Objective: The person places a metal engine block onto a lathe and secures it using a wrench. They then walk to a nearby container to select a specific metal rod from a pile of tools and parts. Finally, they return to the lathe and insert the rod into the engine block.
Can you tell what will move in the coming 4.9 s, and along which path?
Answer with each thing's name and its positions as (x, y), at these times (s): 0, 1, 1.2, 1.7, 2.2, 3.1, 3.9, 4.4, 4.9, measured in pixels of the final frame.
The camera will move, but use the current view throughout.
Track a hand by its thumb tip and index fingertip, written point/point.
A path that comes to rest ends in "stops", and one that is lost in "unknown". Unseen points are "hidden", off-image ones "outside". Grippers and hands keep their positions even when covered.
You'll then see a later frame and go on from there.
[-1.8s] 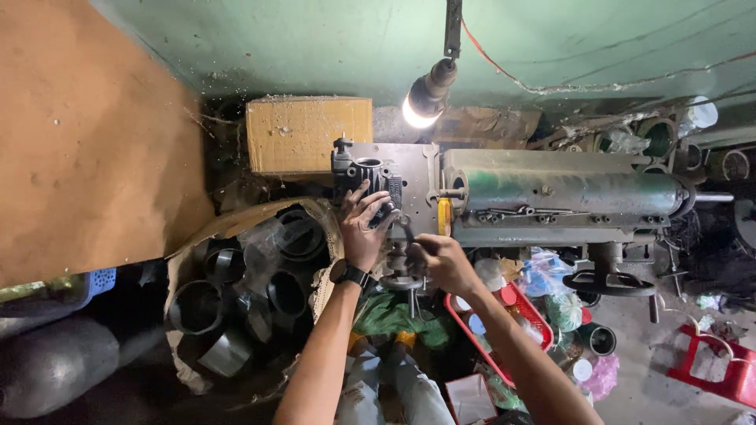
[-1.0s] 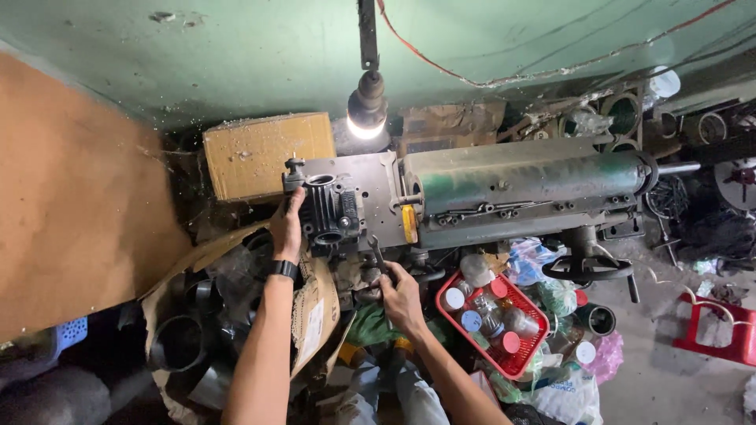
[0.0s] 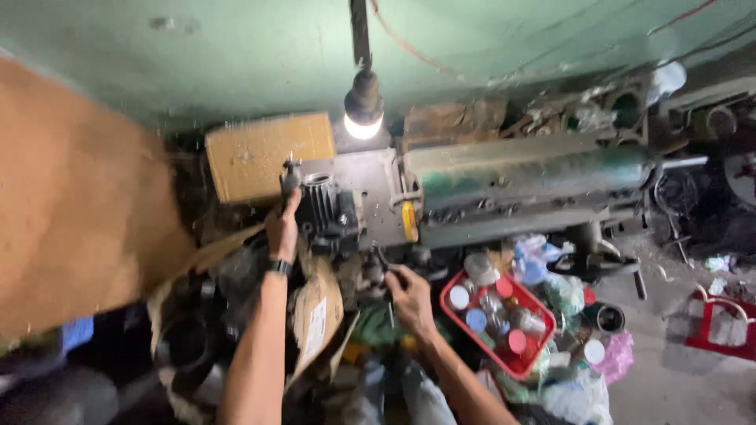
black finned engine block: (325, 213) (344, 208) (341, 211) (336, 212) (346, 124) (346, 124) (346, 124) (346, 124) hidden
small dark open-end wrench: (384, 264) (367, 221) (363, 222) (387, 237) hidden hidden hidden hidden hidden
left hand: (296, 193)/(298, 192) (311, 198)/(310, 203) (308, 201)/(310, 201) (304, 199)/(304, 198) (273, 236)/(269, 231) unknown
right hand: (388, 272)/(387, 268) (379, 220)/(379, 221) (368, 220)/(372, 219) (391, 243)/(388, 246) (354, 255)/(360, 233) (405, 393)/(403, 376) (382, 315)/(378, 308) outside outside

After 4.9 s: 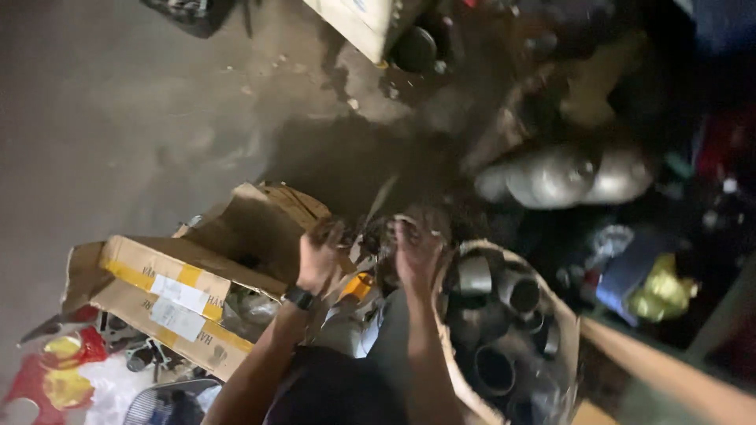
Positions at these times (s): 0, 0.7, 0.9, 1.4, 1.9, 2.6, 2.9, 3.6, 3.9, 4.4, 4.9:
left hand: (340, 226)/(341, 219) (290, 179)/(294, 180) (309, 187)/(313, 187) (233, 97)/(238, 98) (154, 222)/(157, 219) (26, 316)/(32, 312) (74, 335)/(81, 332) outside outside outside outside
right hand: (397, 224)/(398, 218) (330, 166)/(325, 161) (332, 128)/(330, 131) (267, 90)/(268, 92) (143, 189)/(147, 193) outside outside outside outside outside outside

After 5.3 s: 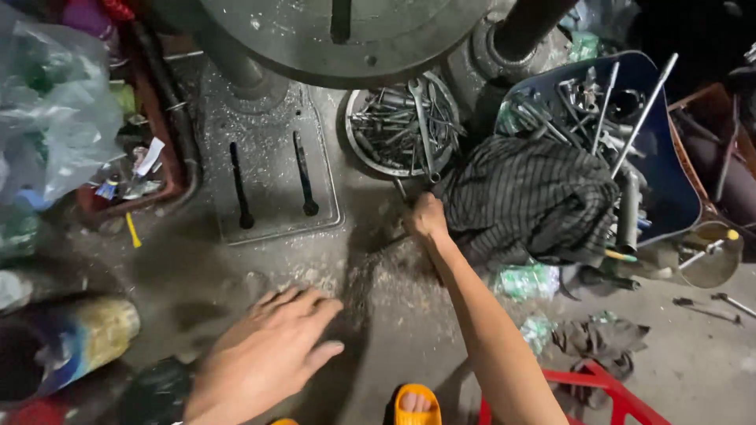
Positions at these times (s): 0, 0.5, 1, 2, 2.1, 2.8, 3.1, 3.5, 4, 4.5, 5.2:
round metal pan of tool bits: (404, 123) (404, 123) (363, 140) (327, 155) (330, 157) (313, 136) (289, 146) (265, 148) (253, 149) stops
long silver combination wrench: (423, 128) (423, 128) (423, 128) (423, 128) (423, 128) (423, 128) (423, 128) (423, 128) (326, 146) (320, 152) (318, 154)
right hand: (408, 210)/(420, 212) (407, 145)/(420, 149) (364, 195)/(345, 180) (381, 120)/(378, 108) (384, 121)/(380, 109) (392, 113)/(392, 98) (383, 129)/(387, 122) (368, 138)/(370, 132) (330, 185)/(342, 176) (338, 185)/(345, 178) (345, 182)/(352, 179)

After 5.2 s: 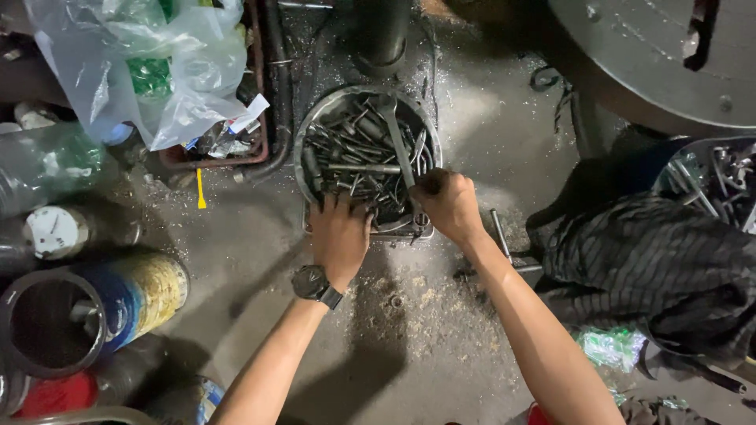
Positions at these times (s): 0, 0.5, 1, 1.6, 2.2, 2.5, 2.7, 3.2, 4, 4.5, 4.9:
long silver combination wrench: (402, 157) (413, 157) (423, 155) stops
thin stepped metal rod: hidden hidden (358, 222) (360, 220) (376, 227) (380, 233) (374, 253) (371, 245) (367, 257) (367, 258) (357, 258)
left hand: (370, 213)/(360, 209) (344, 217)/(342, 215) (334, 226)/(333, 224) (363, 238)/(368, 234) (376, 250)/(375, 241) (380, 259)/(381, 255) (372, 263)/(374, 261) (367, 257)/(373, 252) (363, 269)/(370, 268) (364, 268)/(372, 267) (356, 268)/(366, 263)
right hand: (414, 189)/(420, 187) (417, 187)/(424, 182) (400, 215)/(395, 207) (380, 245)/(372, 246) (392, 237)/(386, 231) (386, 248)/(381, 240) (411, 239)/(409, 235) (454, 189)/(446, 167) (421, 208)/(431, 205) (408, 219)/(393, 204) (411, 225)/(400, 210)

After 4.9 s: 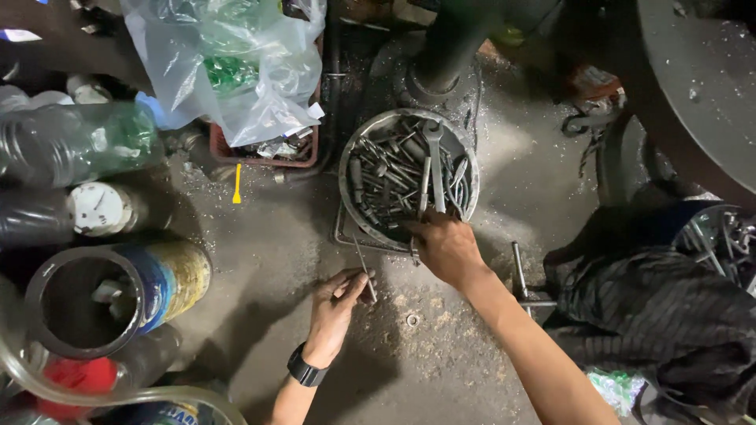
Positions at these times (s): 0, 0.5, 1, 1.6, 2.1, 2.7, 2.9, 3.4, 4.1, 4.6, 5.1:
thin stepped metal rod: (365, 269) (370, 275) (367, 277) (369, 279) (370, 282) (371, 285) (372, 282) (371, 283) (375, 289) (372, 289) (403, 212)
long shiny steel rod: hidden hidden hidden hidden hidden hidden hidden hidden hidden (442, 141) (444, 193)
left hand: (365, 279)/(373, 275) (373, 286)/(376, 282) (369, 289)/(373, 282) (371, 293)/(375, 286) (372, 295)/(377, 288) (368, 296)/(377, 287) (368, 294)/(379, 287) (370, 297)/(376, 290) (373, 300)/(380, 298) (372, 300)/(378, 296) (404, 229)/(398, 228)
right hand: (417, 236)/(405, 222) (399, 217)/(393, 194) (441, 185)/(439, 180) (423, 173)/(425, 172) (414, 204)/(420, 190) (416, 181)/(418, 161) (413, 179)/(416, 162) (432, 183)/(429, 174) (422, 171)/(433, 165) (445, 165)/(441, 154) (449, 209)/(444, 199)

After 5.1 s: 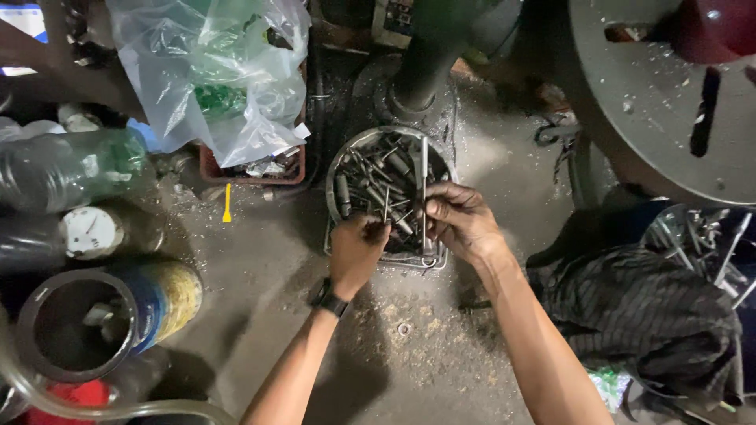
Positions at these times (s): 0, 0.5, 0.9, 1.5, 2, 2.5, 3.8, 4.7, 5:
long shiny steel rod: (424, 189) (422, 219) (378, 304) outside hidden hidden hidden hidden hidden
left hand: (388, 228)/(382, 228) (370, 266)/(370, 256) outside outside unknown
right hand: (431, 205)/(425, 196) (430, 238)/(425, 225) (389, 315)/(390, 307) outside unknown

